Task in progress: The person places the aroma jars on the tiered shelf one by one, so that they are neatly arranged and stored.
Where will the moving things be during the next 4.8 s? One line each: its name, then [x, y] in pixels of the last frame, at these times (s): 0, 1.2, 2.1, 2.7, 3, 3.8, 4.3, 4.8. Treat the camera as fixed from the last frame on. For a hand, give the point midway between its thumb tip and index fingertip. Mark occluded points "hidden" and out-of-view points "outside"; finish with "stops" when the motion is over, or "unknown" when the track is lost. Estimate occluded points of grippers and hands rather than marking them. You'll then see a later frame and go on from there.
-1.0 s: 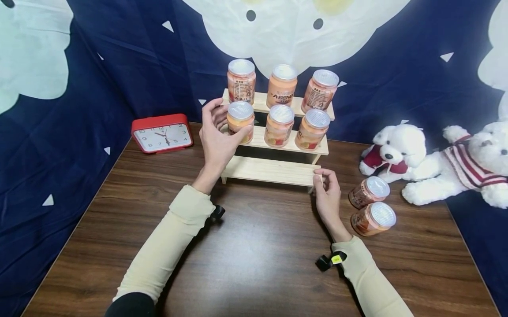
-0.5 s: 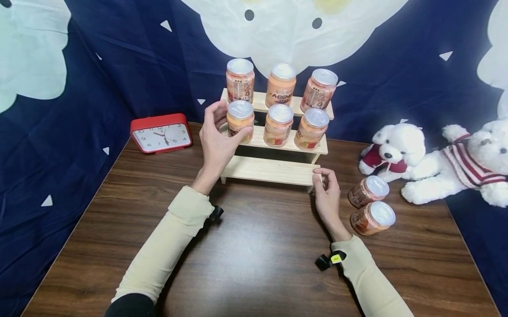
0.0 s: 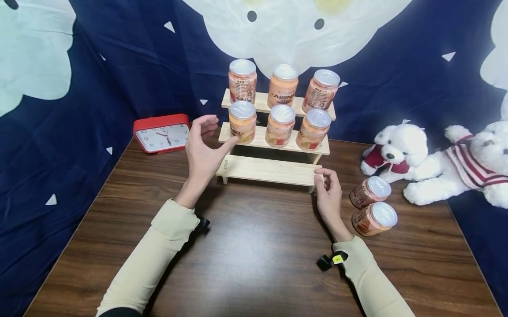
left hand: [220, 127] [212, 161] stops
right hand: [310, 174] [310, 174] [316, 176] [324, 177] [335, 181] [383, 203] [399, 212] [386, 216]

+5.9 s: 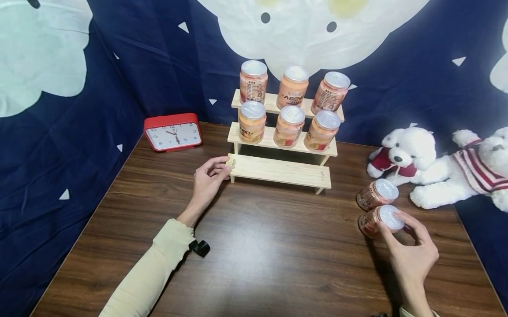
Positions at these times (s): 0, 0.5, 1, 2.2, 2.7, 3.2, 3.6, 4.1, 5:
peach aroma jar with silver lid: [380, 221] [376, 218] [358, 211] [297, 186] [279, 178] [270, 171] [267, 164] [266, 157] [266, 157]
right hand: [385, 219] [379, 216] [360, 208] [292, 184] [274, 173] [262, 167] [258, 160] [258, 154] [262, 153]

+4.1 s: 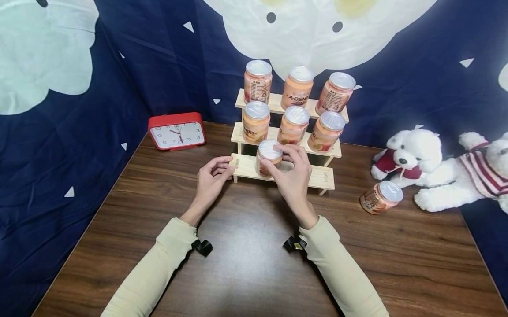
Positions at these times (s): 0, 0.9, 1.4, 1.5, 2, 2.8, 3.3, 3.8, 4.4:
right hand: [262, 154] [266, 153] [284, 155] [289, 156] [307, 163] [354, 173] [372, 181] [385, 185] [383, 191]

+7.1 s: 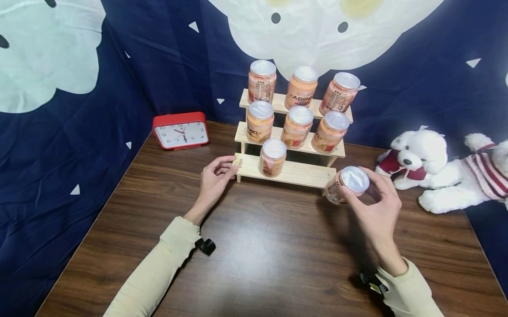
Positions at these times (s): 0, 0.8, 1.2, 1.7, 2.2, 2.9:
peach aroma jar with silver lid: [347, 185] [318, 181] [314, 174] [310, 168] stops
right hand: [345, 179] [314, 174] [307, 166] [304, 161] [304, 158] [309, 160]

